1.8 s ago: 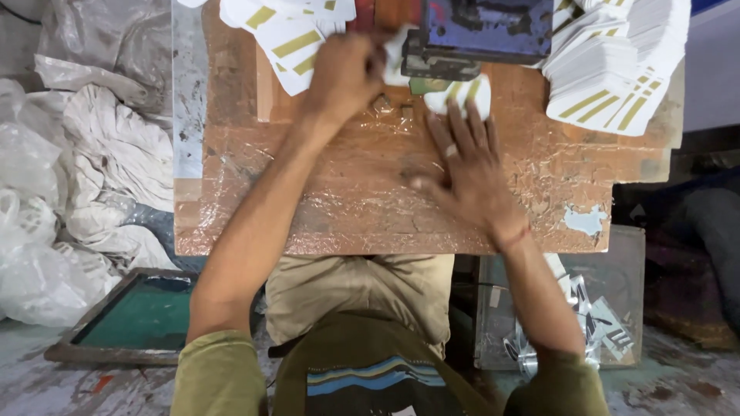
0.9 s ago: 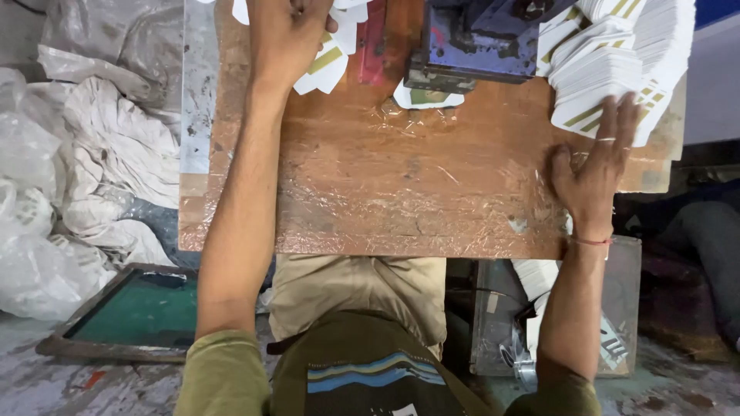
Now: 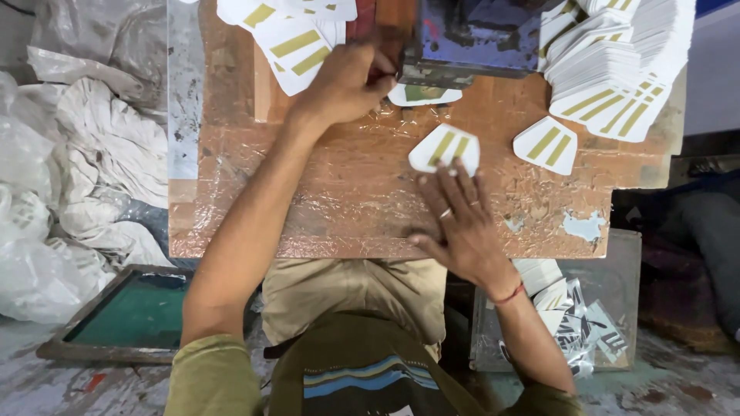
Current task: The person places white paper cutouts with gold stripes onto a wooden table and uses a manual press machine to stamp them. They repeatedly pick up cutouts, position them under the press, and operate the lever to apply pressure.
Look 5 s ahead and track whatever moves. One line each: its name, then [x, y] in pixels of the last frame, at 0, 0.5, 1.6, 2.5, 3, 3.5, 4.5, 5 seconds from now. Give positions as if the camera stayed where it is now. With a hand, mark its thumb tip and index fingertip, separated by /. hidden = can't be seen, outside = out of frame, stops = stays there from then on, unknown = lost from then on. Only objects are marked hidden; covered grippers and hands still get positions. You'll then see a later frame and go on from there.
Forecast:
white cutout with gold stripes: [445, 151] [421, 89] [418, 91] hidden hidden hidden hidden hidden
white cutout with gold stripes: [546, 146] [546, 146] [428, 149] [421, 92] [420, 97] [420, 97] hidden hidden
white cutout with gold stripes: hidden hidden [543, 143] [543, 143] [539, 144] [430, 151] [420, 90] [417, 92]
left hand: [391, 80]/[387, 74] outside/[314, 11] [336, 19]/[332, 20] [325, 1]/[323, 21] outside/[323, 11] [341, 14]/[332, 18] outside/[319, 4] outside/[316, 15]
right hand: [410, 239]/[422, 177] [393, 171]/[398, 113] [424, 189]/[428, 167] [388, 177]/[395, 122] [533, 166]/[540, 142] [427, 188]/[431, 168] [387, 179]/[397, 118] [539, 152]/[543, 139]

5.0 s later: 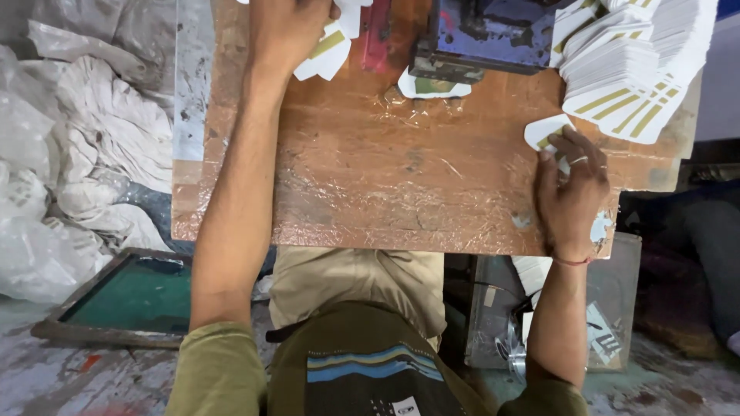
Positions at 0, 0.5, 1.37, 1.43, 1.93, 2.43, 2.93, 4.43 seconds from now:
white cutout with gold stripes: [553, 139] [438, 144] [430, 88] [431, 89] [434, 83] [434, 83] [407, 29] hidden
white cutout with gold stripes: hidden hidden hidden hidden [575, 122] [550, 139] [465, 117] [437, 90]
white cutout with gold stripes: hidden hidden hidden hidden hidden hidden [563, 146] [449, 152]
left hand: outside/[330, 2] [363, 15]/[355, 14] outside/[326, 1] outside unknown
right hand: [552, 153]/[557, 139] [426, 196]/[432, 171] [399, 173]/[406, 119] [406, 183]/[410, 127] [569, 145]/[581, 124] [527, 166]/[528, 160] [416, 210]/[435, 140] [439, 189]/[444, 172]

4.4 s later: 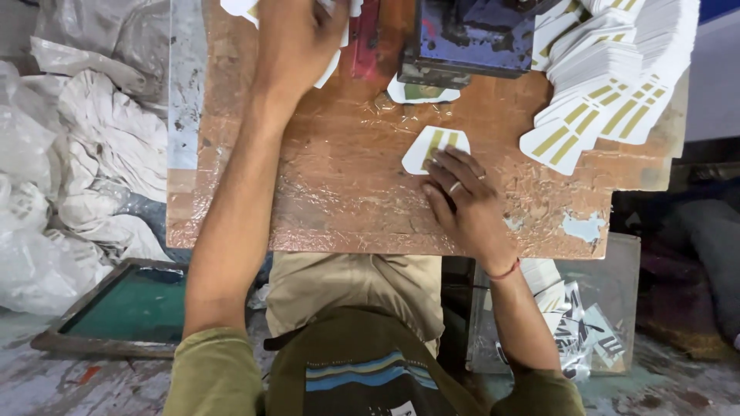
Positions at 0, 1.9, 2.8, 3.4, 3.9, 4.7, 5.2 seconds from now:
white cutout with gold stripes: [436, 151] [418, 88] hidden hidden hidden hidden hidden
white cutout with gold stripes: [552, 147] [431, 142] [418, 82] [417, 84] [417, 84] hidden hidden
white cutout with gold stripes: hidden [563, 119] [563, 119] [542, 128] [430, 145] [418, 84] [417, 90]
left hand: [349, 3]/outside [347, 12]/[344, 4] outside/[309, 7] unknown
right hand: [429, 188]/[433, 172] [418, 188]/[428, 157] [379, 173]/[389, 108] [541, 153]/[552, 124] [416, 192]/[425, 158] [387, 155]/[408, 97] [535, 164]/[544, 138]

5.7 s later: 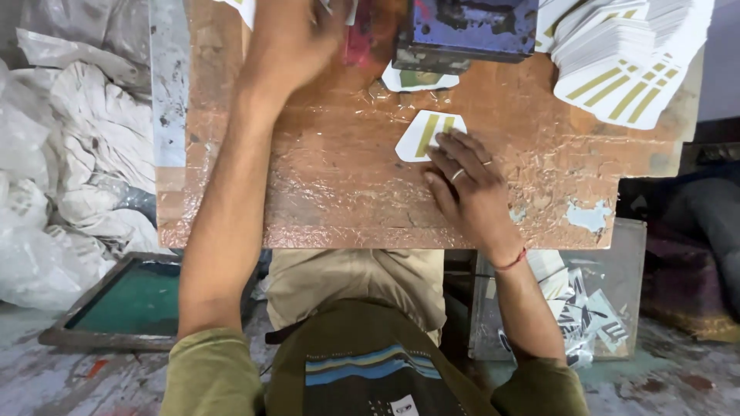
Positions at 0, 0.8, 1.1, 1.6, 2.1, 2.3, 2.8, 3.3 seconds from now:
white cutout with gold stripes: [431, 136] [433, 72] [429, 74] [429, 74] [419, 67] [420, 67] [431, 80] [431, 80]
loose pile of gold-striped cutouts: [240, 9] [240, 9] [240, 9] [240, 9] [310, 5] [309, 4] outside outside
right hand: [428, 179]/[432, 154] [395, 164]/[406, 101] [421, 181]/[434, 124] [453, 158]/[468, 110] [378, 167]/[390, 94] [378, 162]/[389, 93] [326, 129]/[338, 50] [233, 8]/outside

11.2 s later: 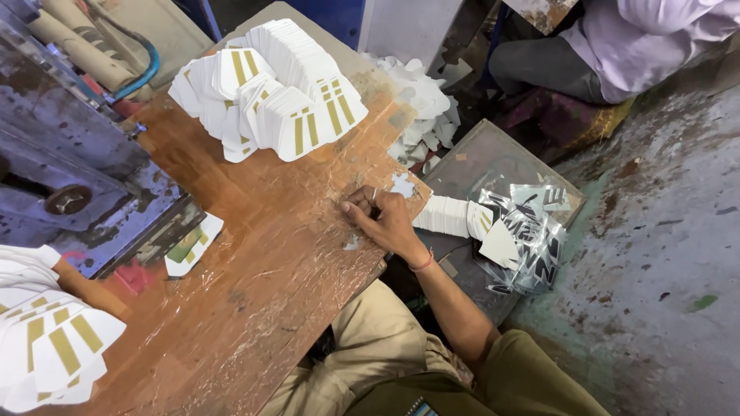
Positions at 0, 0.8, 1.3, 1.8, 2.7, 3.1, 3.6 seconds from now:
white cutout with gold stripes: [193, 245] [193, 245] [193, 245] [193, 245] [193, 245] [186, 228] [65, 236]
white cutout with gold stripes: hidden [296, 110] [303, 118] [312, 136] [257, 251] [243, 243] [189, 222]
right hand: [346, 204]/[351, 206] [356, 172]/[353, 177] [279, 161]/[283, 92] [326, 164]/[302, 126] [275, 264]/[264, 260] [275, 310]/[250, 273] [227, 298]/[191, 253]

